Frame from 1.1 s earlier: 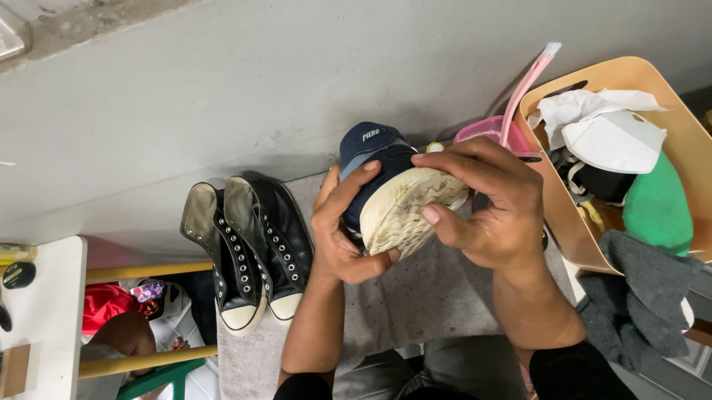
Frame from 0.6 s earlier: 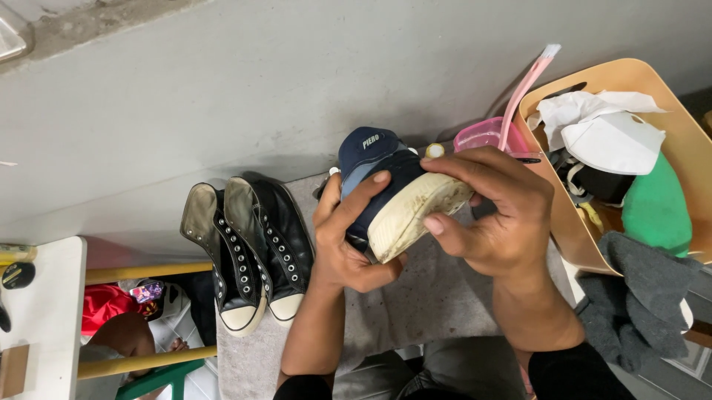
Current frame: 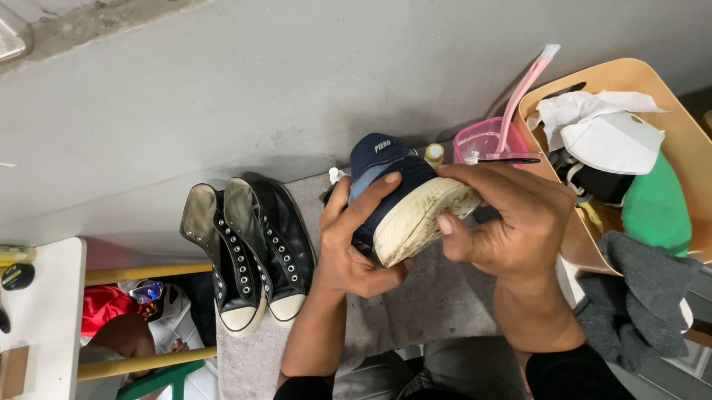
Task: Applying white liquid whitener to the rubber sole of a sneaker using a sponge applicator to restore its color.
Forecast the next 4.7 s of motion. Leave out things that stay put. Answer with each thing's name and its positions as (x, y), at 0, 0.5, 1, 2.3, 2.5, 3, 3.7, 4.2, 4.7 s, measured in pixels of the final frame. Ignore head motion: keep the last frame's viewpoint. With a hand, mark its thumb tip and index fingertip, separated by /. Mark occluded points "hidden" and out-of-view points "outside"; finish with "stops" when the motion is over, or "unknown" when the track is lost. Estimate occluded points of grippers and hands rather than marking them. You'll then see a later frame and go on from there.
left hand: (400, 258)/(393, 182) (406, 257)/(397, 176) (405, 251)/(395, 169) (406, 249)/(395, 169) (405, 250)/(394, 168) (404, 252)/(391, 167) (407, 248)/(396, 161) (404, 248)/(387, 160) (407, 248)/(395, 164)
right hand: (438, 210)/(445, 172) (436, 208)/(448, 169) (437, 204)/(444, 162) (452, 193)/(442, 162) (442, 201)/(440, 161) (442, 198)/(441, 162) (445, 189)/(445, 156) (460, 189)/(441, 155) (446, 190)/(443, 160)

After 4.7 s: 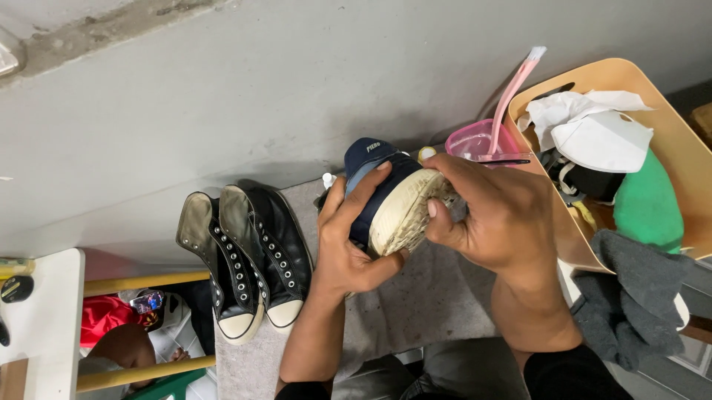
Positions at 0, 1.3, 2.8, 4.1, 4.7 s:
navy sneaker with cream sole: (397, 200) (399, 211) (364, 215) stops
left hand: (399, 251)/(384, 168) (395, 255)/(367, 164) (353, 249)/(309, 153) (353, 241)/(305, 152) (362, 242)/(309, 155)
right hand: (434, 193)/(431, 163) (454, 190)/(439, 155) (401, 213)/(420, 196) (399, 200)/(398, 191) (415, 201)/(387, 204)

